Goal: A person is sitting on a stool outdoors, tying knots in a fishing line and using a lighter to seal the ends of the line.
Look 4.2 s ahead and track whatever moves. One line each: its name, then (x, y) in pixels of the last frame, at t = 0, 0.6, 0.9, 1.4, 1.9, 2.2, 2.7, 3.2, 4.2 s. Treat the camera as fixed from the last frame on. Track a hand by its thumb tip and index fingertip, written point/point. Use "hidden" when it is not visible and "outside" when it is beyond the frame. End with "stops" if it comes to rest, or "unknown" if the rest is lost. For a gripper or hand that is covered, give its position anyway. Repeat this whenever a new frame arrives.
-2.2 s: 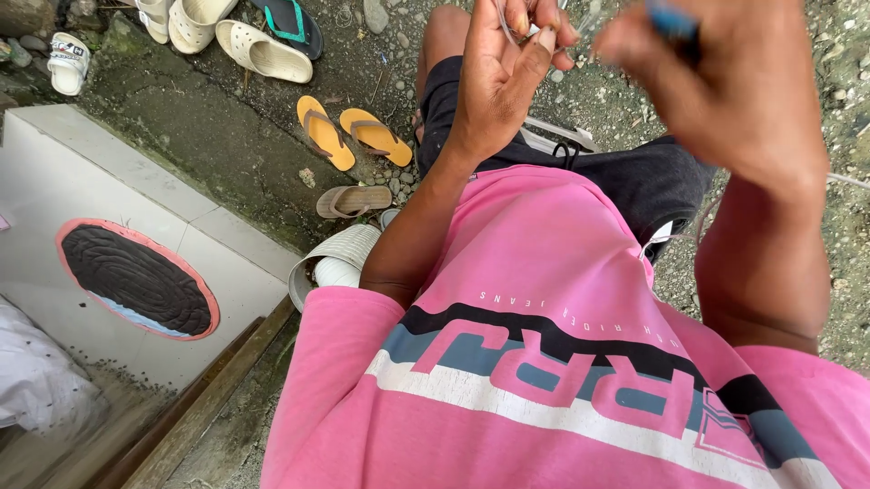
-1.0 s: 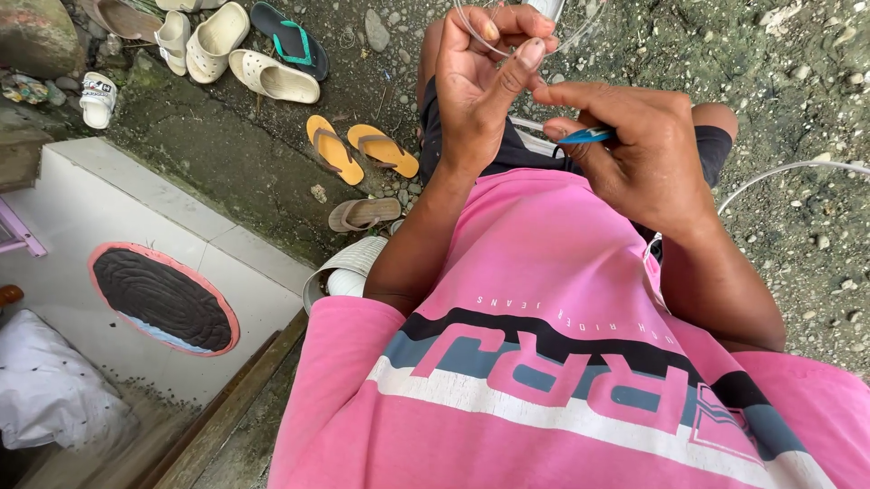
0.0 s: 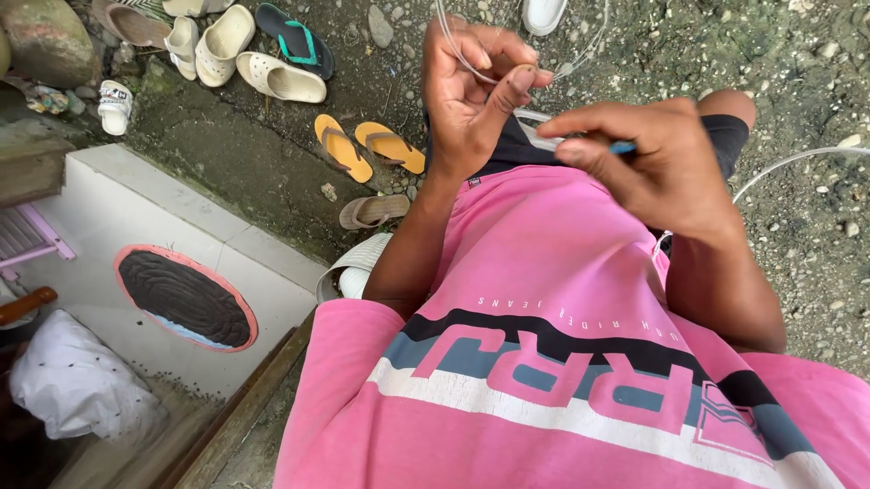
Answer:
blue netting needle: (624, 147) (650, 86) (645, 25) (651, 52) (680, 145) (792, 122) (634, 53) (638, 43) (609, 60)
clear fishing line: (523, 84) (513, 41) (554, 34) (561, 53) (580, 75) (574, 66) (573, 55) (559, 43) (561, 49)
left hand: (525, 74)/(483, 69) (524, 44)/(487, 29) (543, 41)/(507, 29) (538, 50)/(504, 46) (599, 85)/(552, 60) (580, 41)/(552, 59) (570, 25)/(543, 49) (600, 47)/(569, 53) (605, 23)/(568, 52)
right hand: (559, 145)/(546, 128) (588, 89)/(580, 80) (573, 25)/(584, 24) (594, 45)/(605, 58) (624, 140)/(624, 130) (753, 96)/(722, 35) (617, 38)/(635, 41) (624, 70)/outside (605, 72)/(647, 89)

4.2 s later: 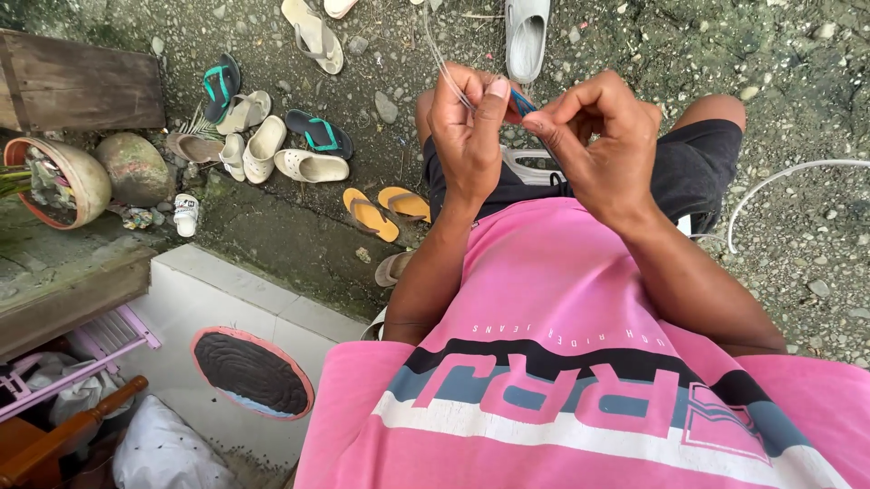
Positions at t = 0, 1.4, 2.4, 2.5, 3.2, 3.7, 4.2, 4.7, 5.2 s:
blue netting needle: (525, 106) (541, 230) (619, 84) (615, 81) (653, 99) (663, 108) (653, 106) (629, 130) (591, 112)
clear fishing line: (473, 109) (461, 120) (523, 117) (522, 113) (549, 134) (562, 144) (553, 141) (518, 148) (513, 126)
left hand: (499, 83)/(482, 109) (504, 111)/(473, 124) (494, 109)/(473, 100) (493, 105)/(474, 98) (508, 118)/(496, 115) (525, 129)/(503, 127) (490, 115)/(502, 123) (477, 116)/(488, 116) (450, 108)/(459, 101)
right hand: (525, 115)/(563, 121) (526, 233)/(507, 193) (564, 92)/(574, 82) (566, 89)/(579, 86) (606, 102)/(617, 97) (613, 104)/(622, 100) (604, 100)/(615, 96) (580, 123)/(581, 117) (544, 106)/(549, 99)

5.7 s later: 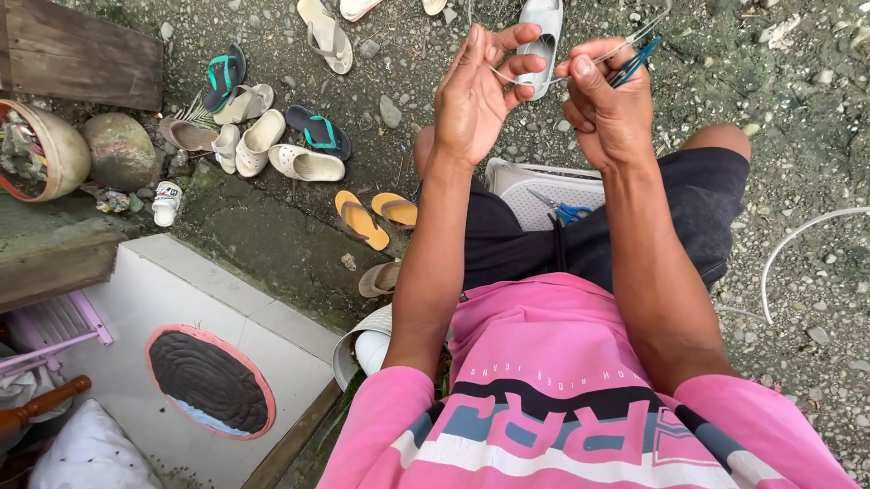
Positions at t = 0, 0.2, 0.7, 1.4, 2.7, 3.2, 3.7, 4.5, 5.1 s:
blue netting needle: (629, 68) (634, 72) (636, 80) (649, 82) (641, 60) (651, 72) (656, 72) (676, 82) (692, 89)
clear fishing line: (544, 83) (548, 86) (552, 89) (555, 102) (532, 91) (537, 92) (543, 97) (555, 119) (569, 118)
left hand: (478, 34)/(515, 34) (489, 43)/(495, 47) (493, 54)/(475, 48) (522, 66)/(489, 69) (467, 80)/(431, 72) (483, 82)/(452, 75) (485, 81)/(459, 71) (514, 99)/(477, 97) (538, 79)/(493, 80)
right hand: (575, 59)/(579, 58) (581, 62)/(584, 61) (585, 70)/(589, 66) (600, 75)/(603, 64) (602, 45)/(594, 42) (617, 58)/(610, 55) (621, 55)/(617, 52) (638, 61)/(628, 61) (652, 60)/(645, 62)

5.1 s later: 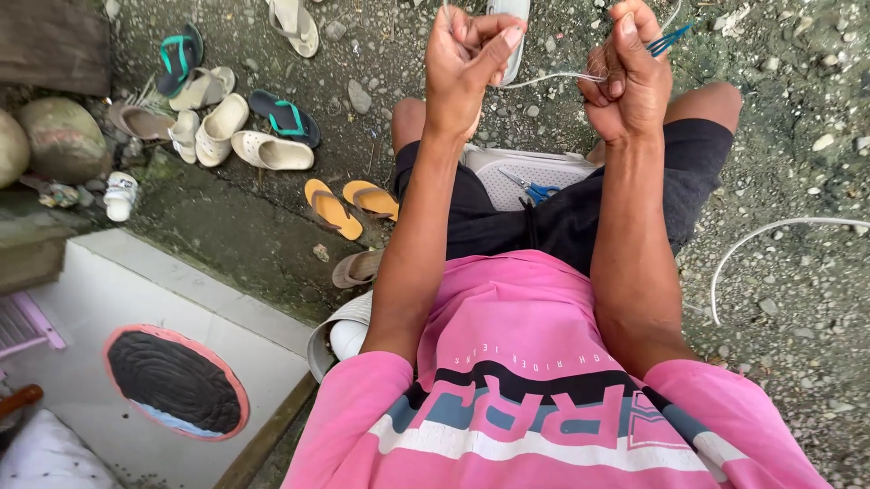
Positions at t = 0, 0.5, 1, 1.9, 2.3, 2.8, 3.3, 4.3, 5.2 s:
blue netting needle: (659, 46) (633, 26) (589, 46) (598, 59) (639, 18) (657, 11) (495, 104) (440, 30) (402, 70)
clear fishing line: (541, 79) (530, 107) (529, 47) (530, 51) (528, 34) (539, 5) (471, 62) (443, 16) (434, 74)
left hand: (510, 36)/(465, 39) (506, 53)/(463, 66) (518, 40)/(470, 50) (519, 41)/(469, 39) (464, 13)/(438, 26) (475, 15)/(448, 11) (459, 20)/(426, 22) (457, 21)/(456, 18) (380, 22)/(400, 43)
right hand: (622, 17)/(614, 20) (583, 17)/(557, 17) (535, 22)/(528, 35) (540, 38)/(536, 37) outside/(576, 2) outside (472, 82)/(463, 66) (473, 34)/(465, 10) (528, 180)/(528, 164)

